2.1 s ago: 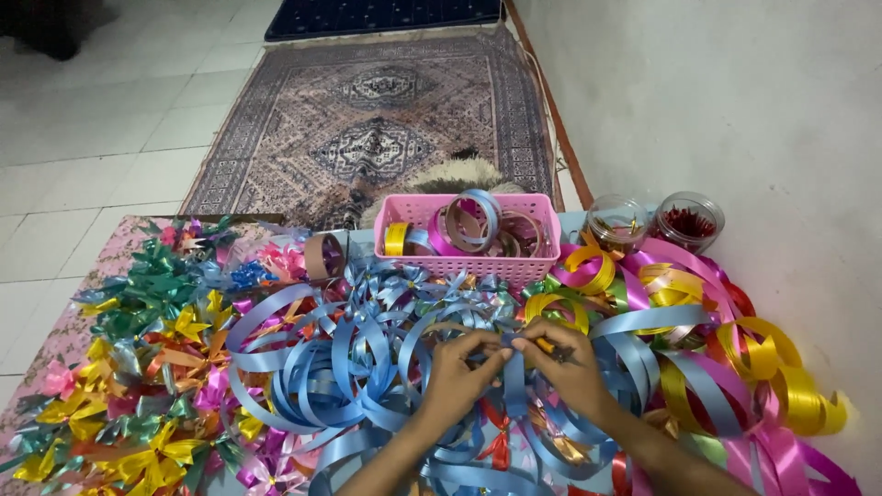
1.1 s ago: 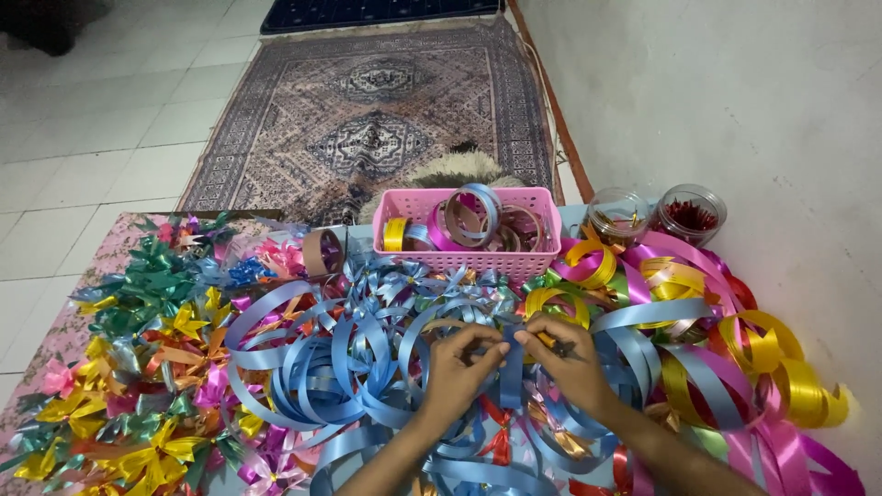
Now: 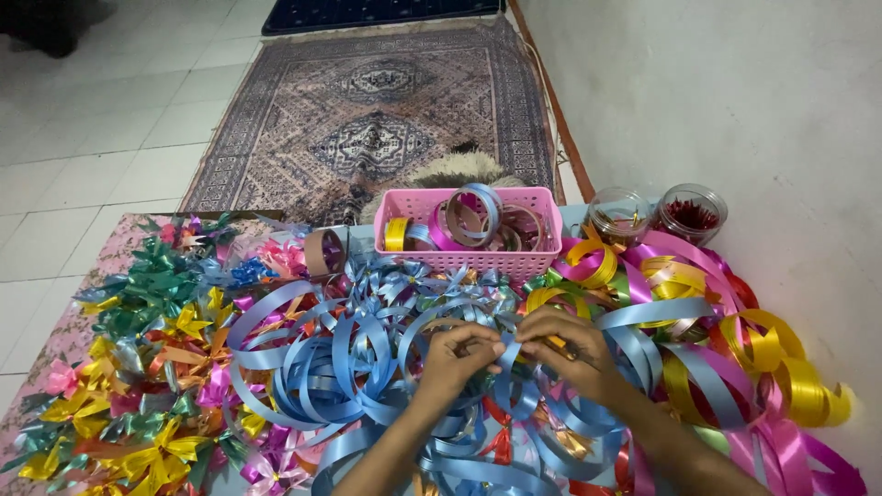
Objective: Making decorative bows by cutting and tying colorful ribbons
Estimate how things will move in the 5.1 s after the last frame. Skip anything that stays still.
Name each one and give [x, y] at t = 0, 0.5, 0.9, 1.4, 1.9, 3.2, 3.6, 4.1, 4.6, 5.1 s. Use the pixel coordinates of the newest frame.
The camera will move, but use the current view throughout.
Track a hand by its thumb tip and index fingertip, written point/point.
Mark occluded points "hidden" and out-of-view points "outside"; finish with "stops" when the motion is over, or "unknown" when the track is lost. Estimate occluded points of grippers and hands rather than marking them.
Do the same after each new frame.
light blue ribbon strip: [504, 369] [501, 370] [498, 379] [495, 384] [490, 387] [492, 389] [494, 378] [495, 379] [495, 387] [495, 388]
left hand: [500, 350]/[504, 342] [503, 353]/[503, 349] [503, 356]/[505, 345] [513, 364]/[511, 356] [506, 355]/[508, 349] [509, 357]/[509, 353] [502, 351]/[501, 344] [501, 350]/[502, 344] [507, 355]/[509, 351] [510, 356]/[512, 347]

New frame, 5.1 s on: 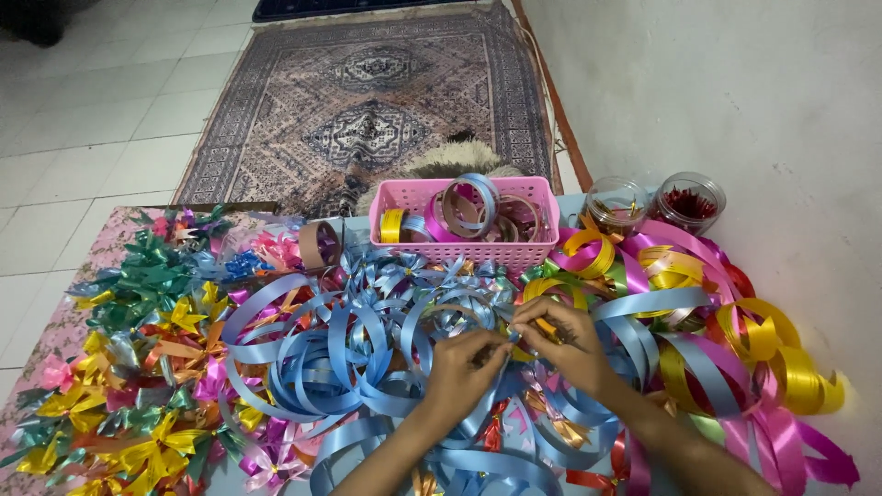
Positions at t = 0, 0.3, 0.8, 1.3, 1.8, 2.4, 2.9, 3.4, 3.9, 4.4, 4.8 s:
orange-handled scissors: [551, 328] [548, 325] [542, 341] [540, 330] [523, 321] [537, 316] [536, 320] [530, 320] [508, 353] stops
light blue ribbon strip: [493, 383] [496, 379] [484, 362] [519, 386] [496, 370] [492, 364] [503, 374] [490, 367] [469, 355] stops
left hand: [509, 351]/[510, 343] [510, 349]/[512, 345] [491, 331]/[489, 326] [520, 370]/[524, 368] [501, 351]/[505, 347] [496, 343]/[497, 338] [511, 357]/[509, 346] [495, 342]/[500, 341] [474, 329]/[477, 328] stops
right hand: [518, 333]/[516, 325] [517, 328]/[514, 321] [527, 332]/[512, 298] [534, 316]/[522, 295] [516, 358]/[503, 291] [522, 336]/[530, 293] [522, 336]/[533, 301] [517, 341]/[516, 298] [505, 381]/[488, 344] [501, 385]/[489, 344] [502, 384]/[490, 351]

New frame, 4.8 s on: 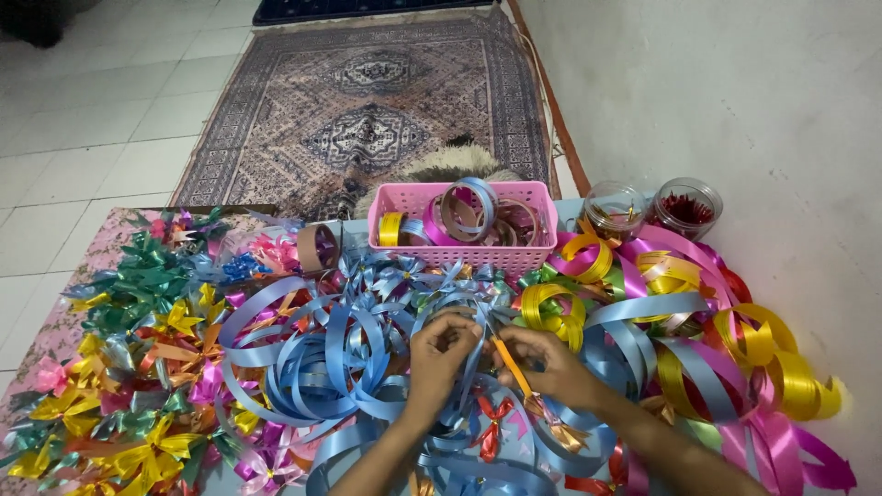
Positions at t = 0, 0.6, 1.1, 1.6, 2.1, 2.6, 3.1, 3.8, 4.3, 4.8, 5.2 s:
orange-handled scissors: [506, 357] [507, 357] [540, 314] [561, 280] [574, 292] [573, 320] [565, 352] [517, 382] [543, 344] [546, 340] [556, 321]
light blue ribbon strip: [471, 358] [473, 357] [437, 359] hidden hidden hidden hidden hidden hidden hidden hidden
light blue ribbon strip: hidden hidden hidden hidden [588, 401] [497, 317] [532, 301] [479, 342] [503, 312] [508, 312] [512, 318]
left hand: [477, 332]/[481, 333] [475, 331]/[478, 331] [429, 332]/[428, 324] [417, 323]/[419, 282] [558, 402]/[562, 392] [475, 337]/[475, 323] [507, 366]/[504, 347] [478, 330]/[490, 320] [493, 345]/[497, 333] [504, 354]/[503, 336] [506, 359]/[509, 337]
right hand: [502, 385]/[489, 352] [500, 379]/[491, 354] [528, 338]/[527, 311] [555, 313]/[567, 299] [570, 305]/[563, 269] [543, 315]/[530, 326] [528, 353]/[516, 348] [490, 391]/[491, 395] [514, 345]/[514, 337] [510, 346]/[508, 338] [526, 323]/[521, 321]

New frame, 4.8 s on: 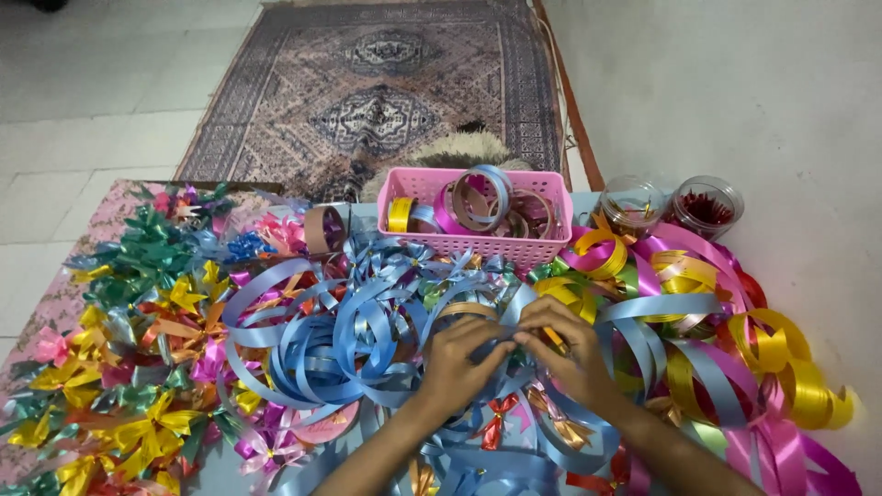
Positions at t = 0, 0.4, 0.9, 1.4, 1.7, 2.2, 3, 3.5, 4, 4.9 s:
orange-handled scissors: [554, 338] [565, 319] [555, 338] [552, 339] [554, 338] [555, 338] [558, 344] [555, 353] [554, 348] [555, 345]
light blue ribbon strip: [515, 309] [519, 315] [506, 332] [505, 336] [508, 335] [518, 343] [513, 349] [505, 354] [514, 373] [507, 382]
left hand: [511, 351]/[510, 333] [513, 357]/[517, 334] [518, 357]/[496, 319] [511, 353]/[502, 332] [511, 354]/[502, 332] [504, 353]/[510, 343] [503, 353]/[498, 351] [499, 347]/[494, 340] [510, 357]/[501, 341] [506, 352]/[502, 346]
right hand: [517, 343]/[515, 335] [534, 320]/[528, 318] [526, 341]/[524, 330] [523, 343]/[520, 332] [526, 336]/[527, 325] [526, 339]/[528, 330] [529, 342]/[529, 334] [520, 352]/[530, 350] [520, 350]/[529, 341] [520, 344]/[520, 340]

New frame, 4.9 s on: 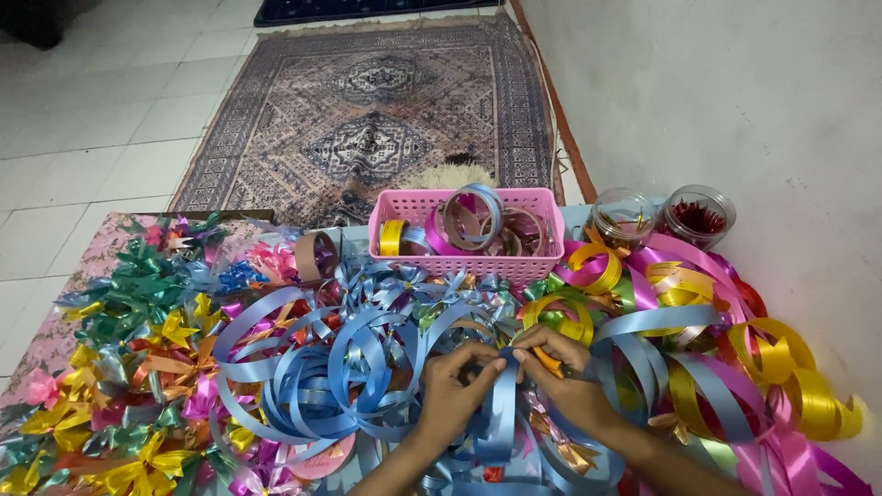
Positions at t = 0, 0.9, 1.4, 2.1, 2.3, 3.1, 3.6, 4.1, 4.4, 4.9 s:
orange-handled scissors: [550, 361] [557, 364] [552, 362] [539, 338] [521, 343] [499, 375] [499, 373] [499, 373] [500, 369] [566, 319]
light blue ribbon strip: [503, 400] [493, 396] [500, 402] [474, 388] [471, 380] [466, 378] [464, 379] [462, 379] [463, 379] [442, 349]
left hand: [501, 369]/[498, 363] [504, 376]/[505, 374] [506, 375]/[504, 372] [494, 357]/[492, 351] [480, 349]/[481, 349] [471, 343]/[471, 348] [469, 341]/[469, 347] [466, 342]/[468, 348] [472, 345]/[472, 352] [448, 331]/[443, 306]
right hand: [515, 360]/[515, 356] [521, 376]/[516, 370] [519, 367]/[522, 363] [539, 374]/[535, 290] [520, 370]/[513, 316] [508, 406]/[495, 361] [506, 402]/[494, 365] [506, 402]/[494, 367] [510, 394]/[499, 363] [566, 346]/[545, 302]

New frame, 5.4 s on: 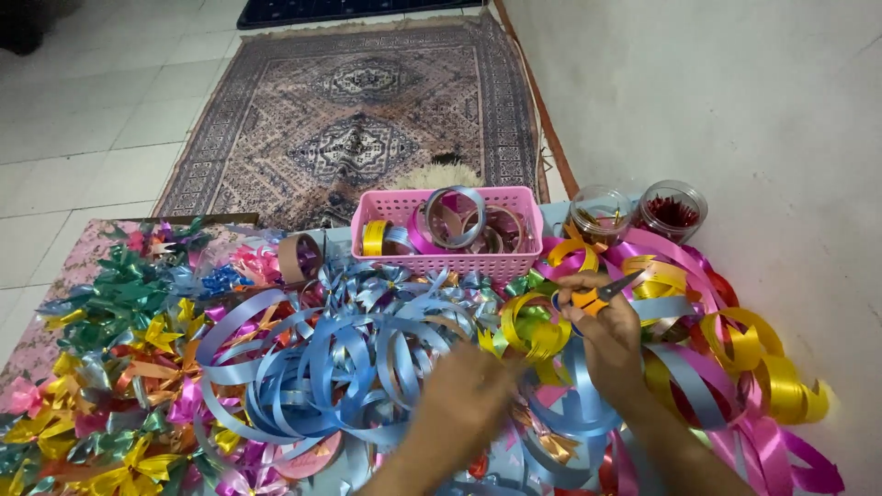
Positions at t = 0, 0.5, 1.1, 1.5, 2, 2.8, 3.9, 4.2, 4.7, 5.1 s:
orange-handled scissors: [591, 299] [584, 303] [571, 313] [555, 335] [516, 386] hidden [578, 320] [548, 351] [536, 358] [538, 346]
light blue ribbon strip: hidden [572, 410] [529, 379] [485, 344] [435, 351] [416, 337] [429, 340] [446, 413] [483, 377] [480, 375]
left hand: [509, 392]/[522, 361] [543, 401]/[554, 383] [489, 383]/[513, 354] [450, 331]/[443, 315] [400, 316]/[394, 306] [343, 297]/[336, 294] [332, 292]/[328, 298] [432, 310]/[420, 309] [480, 343]/[488, 340] [495, 347]/[499, 332]
right hand: [571, 316]/[563, 281] [564, 317]/[555, 293] [555, 326]/[542, 307] [527, 340]/[518, 321] [487, 430]/[474, 391] [501, 430]/[482, 388] [538, 303]/[525, 300] [510, 343]/[503, 319] [504, 349]/[487, 351] [501, 341]/[495, 334]

